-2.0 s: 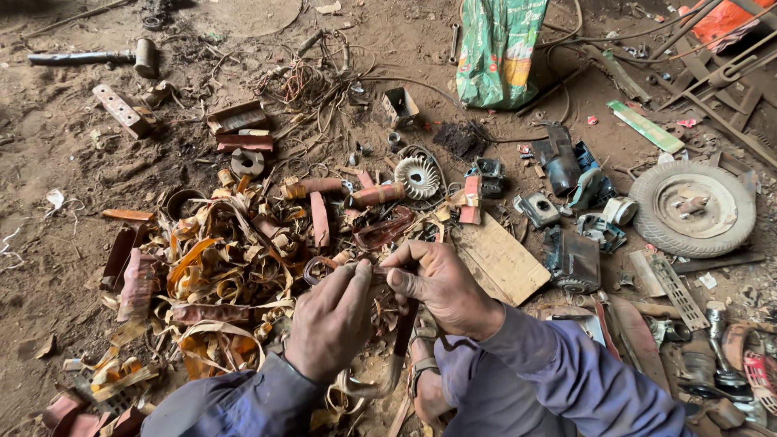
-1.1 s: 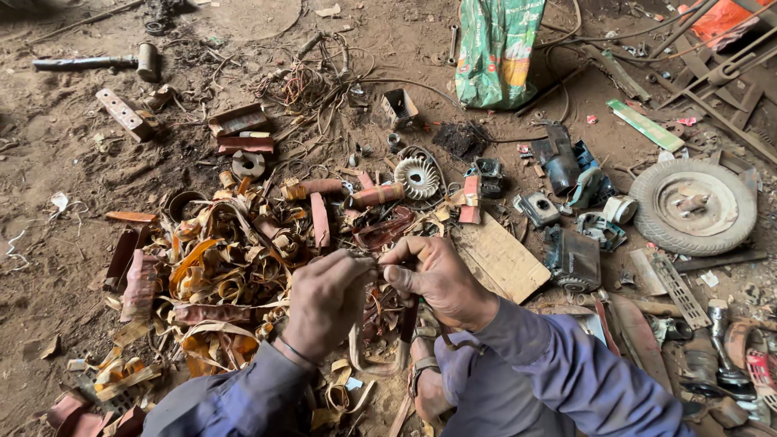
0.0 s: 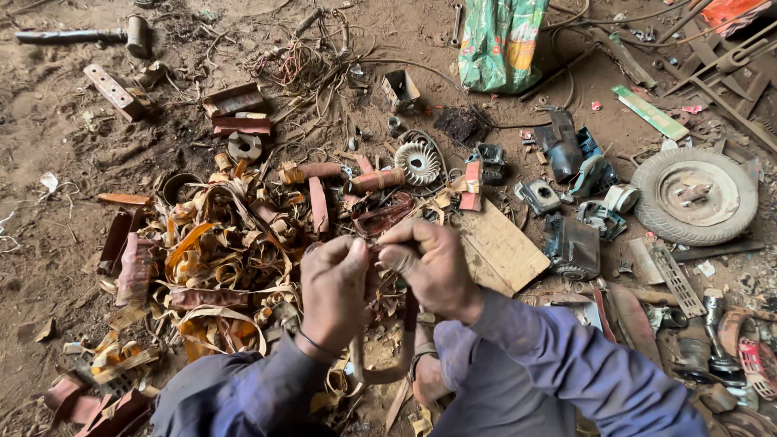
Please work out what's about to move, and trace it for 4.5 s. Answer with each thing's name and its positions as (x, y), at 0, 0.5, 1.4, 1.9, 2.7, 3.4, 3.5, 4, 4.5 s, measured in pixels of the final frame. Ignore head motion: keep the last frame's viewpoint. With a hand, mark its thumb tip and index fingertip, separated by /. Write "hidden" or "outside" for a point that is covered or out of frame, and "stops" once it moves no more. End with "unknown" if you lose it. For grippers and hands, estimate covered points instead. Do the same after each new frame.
copper wire coil wrapped in beige tape: (395, 322) (415, 262) (399, 218) (406, 213) (399, 234) (383, 257) (378, 264) (376, 240) (379, 240)
left hand: (363, 239)/(370, 267) (381, 289)/(376, 304) (361, 259)/(364, 269) (408, 293)/(395, 297) (414, 264)/(404, 275) (347, 227)/(343, 222) (297, 202)/(292, 211) (398, 257)/(390, 263) (392, 263)/(391, 262)
right hand: (385, 255)/(384, 248) (460, 183)/(447, 184) (401, 292)/(397, 258) (413, 271)/(401, 235) (432, 248)/(389, 244) (417, 294)/(383, 270) (430, 298)/(387, 267) (408, 285)/(377, 252) (405, 278)/(379, 237)

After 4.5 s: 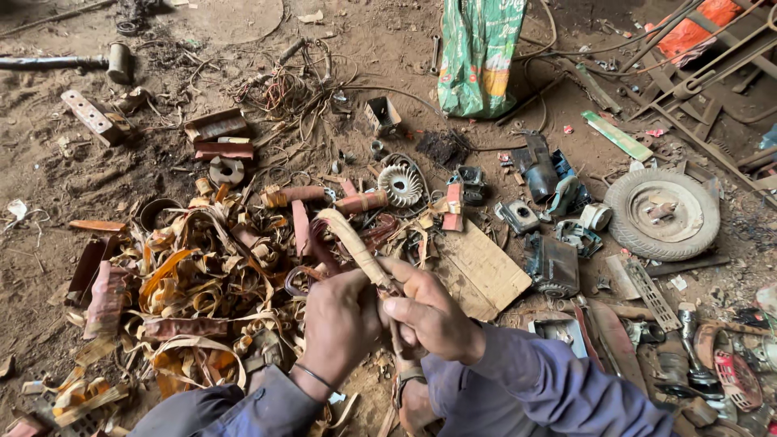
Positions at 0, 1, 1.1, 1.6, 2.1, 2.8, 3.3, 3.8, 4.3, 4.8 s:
copper wire coil wrapped in beige tape: (362, 265) (376, 255) (376, 256) (359, 262) (360, 278) (358, 279) (350, 263) (382, 265) (400, 260) (391, 271)
left hand: (375, 287)/(374, 286) (378, 309)/(369, 302) (368, 303)/(356, 296) (339, 304)/(334, 311) (346, 327)/(346, 298) (350, 325)/(347, 279) (343, 323)/(331, 285) (354, 302)/(360, 293) (346, 324)/(349, 314) (344, 294)/(343, 295)
right hand: (388, 302)/(362, 261) (373, 277)/(380, 289) (378, 274)/(384, 285) (391, 264)/(381, 237) (369, 307)/(360, 294) (371, 319)/(380, 312) (362, 304)/(350, 303) (380, 299)/(375, 290) (411, 265)/(400, 255) (397, 275)/(387, 273)

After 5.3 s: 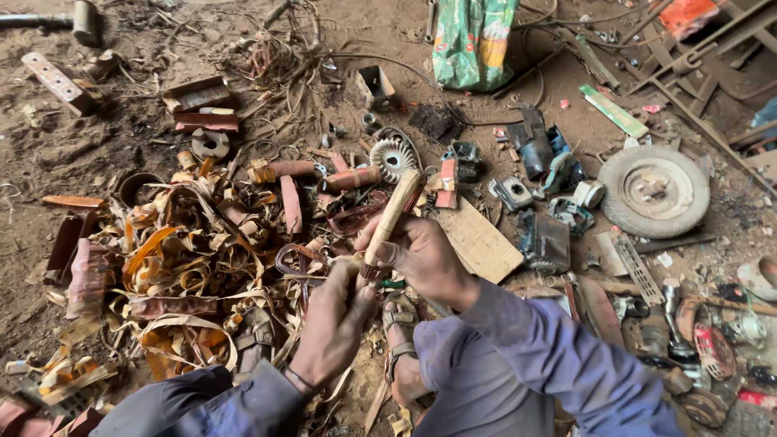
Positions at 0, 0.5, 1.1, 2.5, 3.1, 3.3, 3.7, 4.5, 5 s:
copper wire coil wrapped in beige tape: (386, 233) (355, 226) (339, 256) (334, 263) (344, 241) (343, 243) (345, 260) (342, 272) (351, 237)
left hand: (373, 287)/(366, 283) (355, 277)/(348, 286) (354, 309)/(354, 288) (344, 304)/(347, 279) (327, 266)/(324, 262) (330, 264)/(323, 277) (340, 297)/(340, 273) (321, 286)/(333, 270) (339, 249)/(335, 246)
right hand: (376, 253)/(367, 248) (372, 239)/(363, 264) (392, 253)/(405, 262) (365, 244)/(383, 246) (357, 230)/(354, 247) (353, 227)/(357, 249) (391, 184)/(400, 207) (371, 277)/(368, 274) (389, 232)/(369, 220)

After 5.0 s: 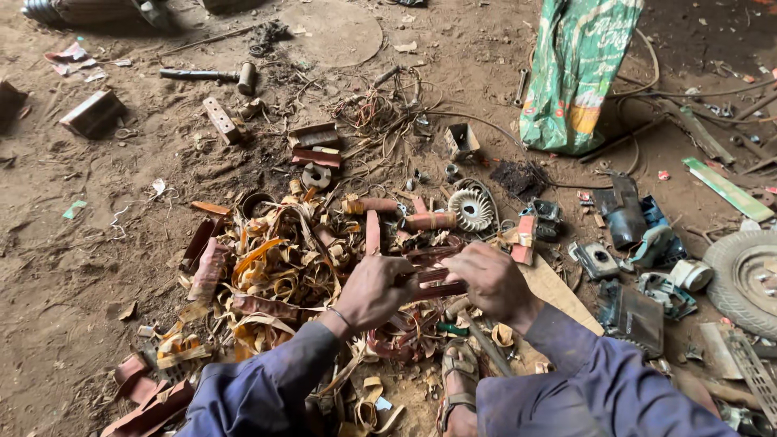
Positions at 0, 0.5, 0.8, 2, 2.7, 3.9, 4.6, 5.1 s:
copper wire coil wrapped in beige tape: (427, 273) (421, 269) (413, 263) (422, 283) (420, 289) (425, 259) stops
left hand: (414, 282)/(410, 279) (405, 285)/(405, 274) (399, 292)/(407, 271) (414, 309)/(413, 294) (399, 287)/(401, 282) (407, 279)/(401, 277) (398, 266)/(400, 275) (396, 274)/(394, 276)
right hand: (464, 274)/(447, 259) (470, 251)/(461, 247) (467, 266)/(458, 245) (492, 204)/(488, 231) (455, 273)/(446, 263) (466, 241)/(460, 252) (456, 262)/(449, 250) (456, 246)/(449, 253)

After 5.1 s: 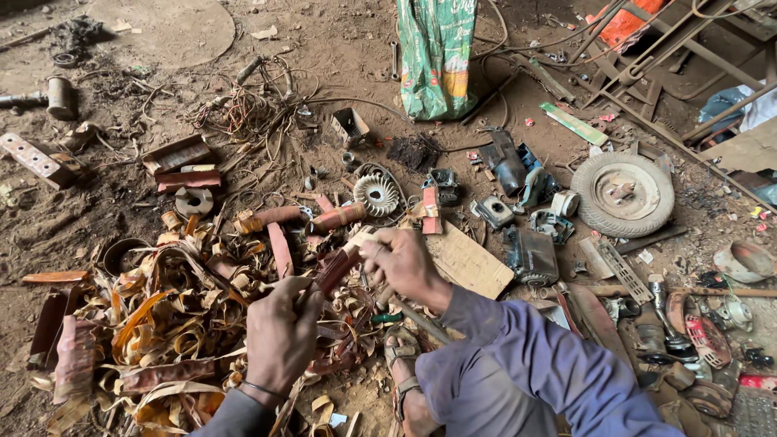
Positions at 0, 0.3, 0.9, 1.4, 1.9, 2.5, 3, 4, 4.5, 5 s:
copper wire coil wrapped in beige tape: (336, 267) (352, 292) (343, 273) (345, 277) (332, 293) (325, 289) (350, 304) (360, 277) (358, 292) (367, 294)
left hand: (313, 291)/(312, 294) (341, 319)/(337, 312) (314, 288)/(320, 293) (322, 300)/(317, 300) (304, 291)/(297, 286) (372, 294)/(372, 280) (331, 268)/(330, 260) (369, 293)/(367, 281) (341, 254)/(341, 256) (364, 282)/(365, 267)
right hand: (368, 243)/(363, 252) (358, 245)/(364, 250) (364, 257)/(365, 265) (381, 227)/(376, 222) (367, 269)/(351, 278) (376, 253)/(375, 280) (368, 314)/(365, 302) (374, 262)/(372, 265) (372, 309)/(377, 299) (378, 277)/(378, 271)

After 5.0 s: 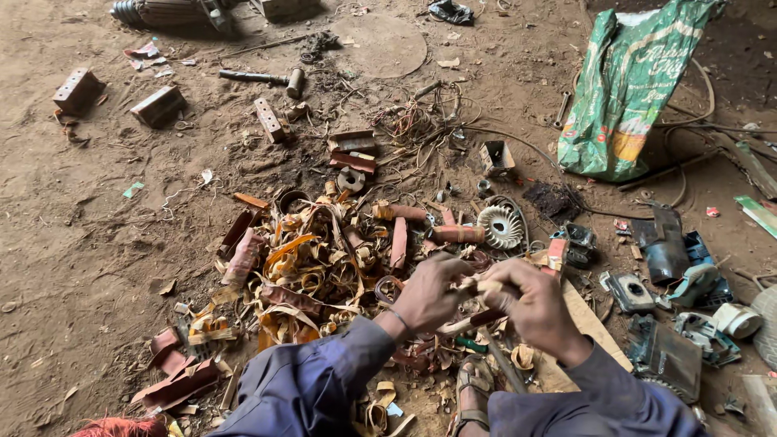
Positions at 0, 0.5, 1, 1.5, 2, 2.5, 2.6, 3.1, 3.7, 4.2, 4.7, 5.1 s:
copper wire coil wrapped in beige tape: (467, 303) (470, 304) (469, 304) (443, 329) (467, 322) (447, 335) (445, 338) (476, 310) (442, 348) (465, 307) (455, 318) (468, 308)
left hand: (467, 293)/(473, 280) (459, 296)/(459, 272) (451, 297)/(454, 282) (439, 311)/(448, 310) (452, 316)/(463, 295) (438, 318)/(455, 314) (437, 320)/(450, 317) (438, 313)/(456, 293) (441, 323)/(440, 314) (448, 297)/(457, 266) (425, 249)/(425, 250) (465, 322)/(461, 315)
right hand: (485, 291)/(487, 287) (501, 273)/(495, 281) (506, 272)/(503, 281) (490, 300)/(479, 299) (493, 282)/(488, 293) (483, 319)/(483, 317) (492, 317)/(485, 315) (495, 279)/(489, 283) (493, 325)/(480, 323) (488, 273)/(489, 280) (490, 284)/(490, 289) (478, 315)/(481, 301)

